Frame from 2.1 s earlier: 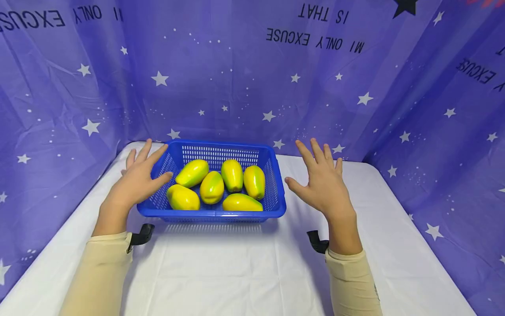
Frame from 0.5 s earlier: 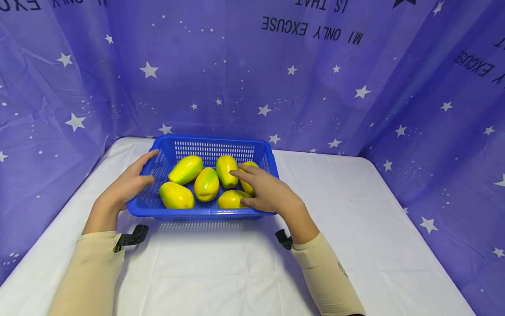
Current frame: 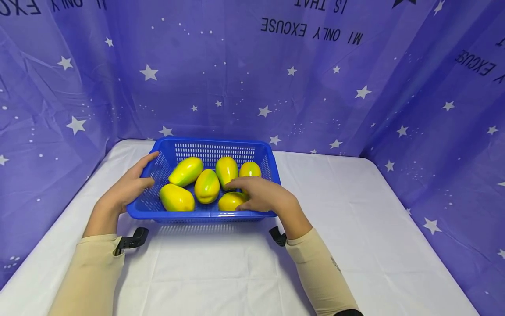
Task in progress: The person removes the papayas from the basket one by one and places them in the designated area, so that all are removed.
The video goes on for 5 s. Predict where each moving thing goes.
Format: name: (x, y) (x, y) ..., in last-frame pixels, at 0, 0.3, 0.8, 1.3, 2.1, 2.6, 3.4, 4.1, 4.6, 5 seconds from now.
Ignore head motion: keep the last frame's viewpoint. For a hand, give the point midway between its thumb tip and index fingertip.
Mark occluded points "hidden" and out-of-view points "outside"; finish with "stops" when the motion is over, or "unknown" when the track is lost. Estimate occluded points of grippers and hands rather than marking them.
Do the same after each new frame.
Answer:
yellow-green papaya: (235, 202) (236, 202) (236, 201) (238, 193) (264, 167) (291, 156) (306, 164) (305, 180) (305, 183) (302, 185)
right hand: (230, 200) (229, 201) (228, 201) (231, 193) (256, 166) (283, 153) (300, 157) (301, 171) stops

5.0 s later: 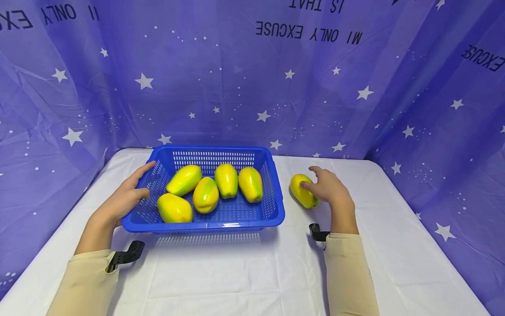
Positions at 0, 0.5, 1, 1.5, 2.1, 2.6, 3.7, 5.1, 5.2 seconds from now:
right hand: (306, 176) (303, 155) (259, 161) (238, 172) (233, 181) (232, 192) (238, 200) (239, 189) (242, 186)

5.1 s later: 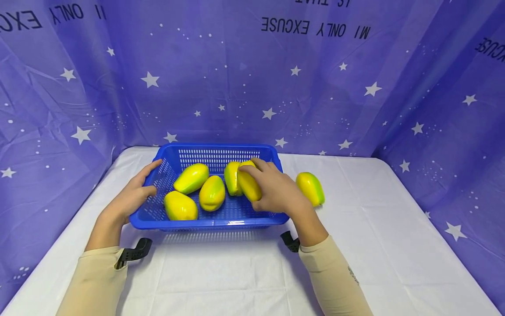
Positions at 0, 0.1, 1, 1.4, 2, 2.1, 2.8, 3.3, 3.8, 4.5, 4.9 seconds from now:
yellow-green papaya: (250, 181) (253, 178) (296, 157) (322, 156) (332, 172) (333, 175) (337, 188) stops
right hand: (245, 187) (247, 184) (294, 162) (320, 159) (331, 173) (332, 176) (336, 190) (332, 188) (324, 169) (274, 162) (247, 169)

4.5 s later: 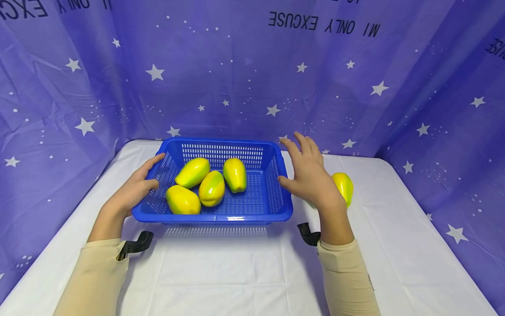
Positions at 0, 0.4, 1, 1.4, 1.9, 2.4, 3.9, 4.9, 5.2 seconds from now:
yellow-green papaya: (234, 175) (234, 175) (234, 175) (234, 175) (234, 176) (235, 177) (236, 180) (255, 170) (261, 168)
right hand: (278, 160) (251, 166) (228, 184) (230, 195) (229, 195) (232, 184) (228, 187) (249, 178) (256, 174)

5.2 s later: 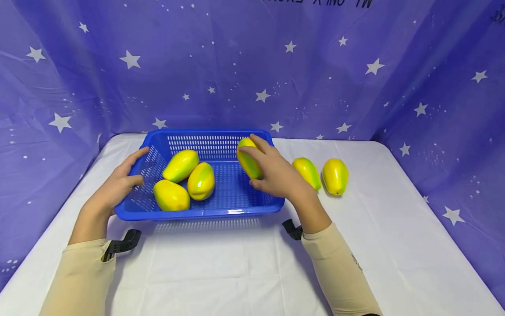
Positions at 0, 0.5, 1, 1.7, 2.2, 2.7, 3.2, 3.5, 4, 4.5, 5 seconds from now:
yellow-green papaya: (250, 159) (263, 149) (300, 137) (327, 137) (336, 142) (345, 148) (357, 153) (360, 161) (361, 174) (361, 177) (356, 178)
right hand: (243, 166) (256, 156) (295, 142) (323, 140) (332, 143) (342, 147) (354, 152) (358, 161) (358, 172) (358, 175) (361, 162)

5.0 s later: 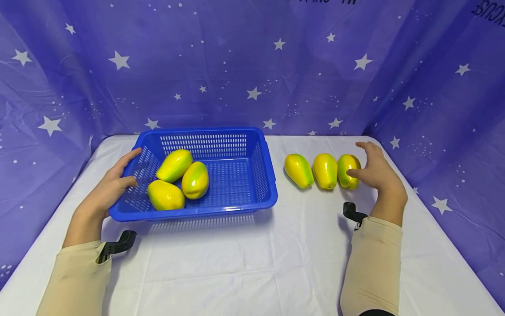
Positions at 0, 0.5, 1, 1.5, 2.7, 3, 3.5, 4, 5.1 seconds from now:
yellow-green papaya: (195, 180) (195, 180) (195, 180) (195, 180) (194, 178) (195, 180) (197, 182) (199, 178) (222, 168)
right hand: (352, 156) (337, 139) (282, 138) (223, 150) (181, 177) (181, 181) (185, 187) (188, 185) (211, 178)

